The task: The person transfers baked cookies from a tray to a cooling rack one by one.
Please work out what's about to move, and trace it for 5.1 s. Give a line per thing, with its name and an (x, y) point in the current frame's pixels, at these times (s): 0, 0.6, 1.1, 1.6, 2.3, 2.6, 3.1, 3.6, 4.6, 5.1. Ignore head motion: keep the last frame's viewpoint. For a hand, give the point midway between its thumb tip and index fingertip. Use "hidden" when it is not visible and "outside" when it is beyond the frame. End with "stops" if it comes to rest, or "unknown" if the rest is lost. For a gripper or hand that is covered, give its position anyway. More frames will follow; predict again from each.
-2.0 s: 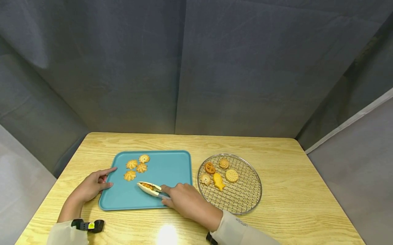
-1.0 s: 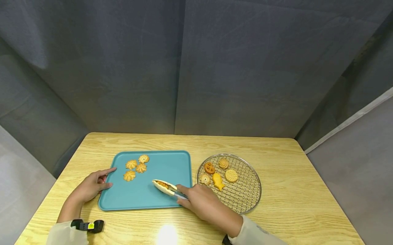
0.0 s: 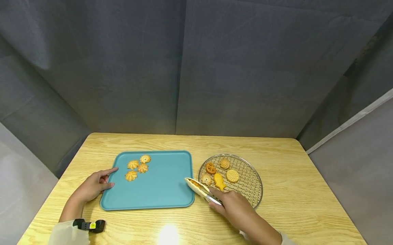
cream-tipped metal tongs: (203, 191) (219, 196) (225, 199) (225, 200) (226, 200) (227, 198) (229, 199) (226, 198) (208, 187) (199, 183)
golden swirl cookie: (195, 184) (211, 189) (216, 191) (215, 194) stops
right hand: (214, 194) (229, 198) (234, 200) (236, 202) (237, 203) (238, 201) (240, 202) (238, 201) (221, 189) (211, 184)

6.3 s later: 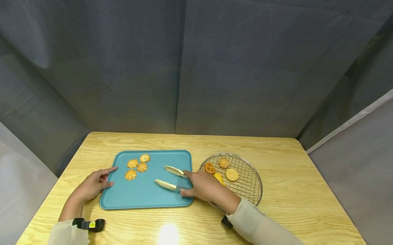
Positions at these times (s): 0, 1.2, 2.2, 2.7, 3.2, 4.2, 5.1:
cream-tipped metal tongs: (175, 180) (153, 172) (155, 170) (159, 172) (164, 173) (183, 175) (205, 177)
golden swirl cookie: (142, 167) (142, 167) (144, 165) (148, 166) (153, 168) (170, 168) (193, 167)
right hand: (188, 180) (167, 173) (169, 172) (172, 173) (178, 174) (197, 178) (217, 181)

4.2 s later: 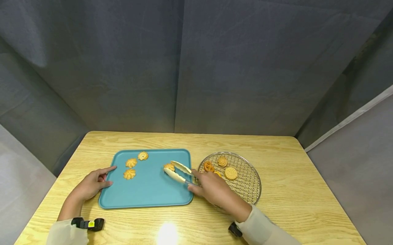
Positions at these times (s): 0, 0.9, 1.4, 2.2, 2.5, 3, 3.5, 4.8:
cream-tipped metal tongs: (182, 174) (205, 176) (220, 174) (242, 173) (247, 173) (251, 173) (253, 173) (236, 171)
golden swirl cookie: (170, 167) (192, 165) (206, 162) (229, 160) (235, 160) (239, 161) (239, 162) hidden
right hand: (196, 177) (216, 180) (230, 177) (251, 176) (256, 175) (260, 176) (262, 176) (246, 175)

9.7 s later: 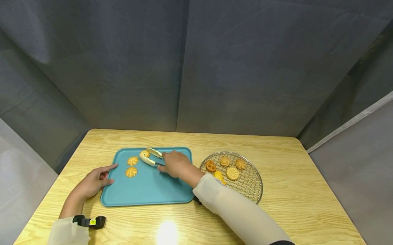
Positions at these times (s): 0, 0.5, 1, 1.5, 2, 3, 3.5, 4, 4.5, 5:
cream-tipped metal tongs: (154, 159) (156, 159) (160, 160) (164, 163) (169, 167) (183, 172) (192, 175) (202, 176) (213, 179) (224, 182)
round cookie with dark center dot: (145, 154) (147, 155) (150, 156) (153, 159) (158, 161) (170, 165) (178, 167) (188, 167) (197, 169) (208, 170)
right hand: (167, 160) (170, 161) (173, 162) (177, 165) (183, 168) (198, 174) (205, 177) (215, 181) (224, 185) (235, 188)

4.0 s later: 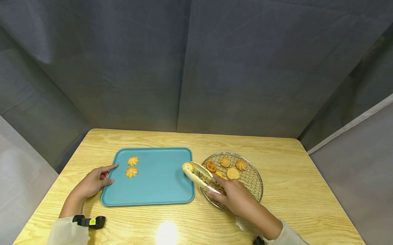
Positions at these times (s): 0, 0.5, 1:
cream-tipped metal tongs: (203, 177) (214, 180) (225, 183)
round cookie with dark center dot: (188, 167) (198, 169) (209, 170)
right hand: (215, 182) (225, 185) (235, 188)

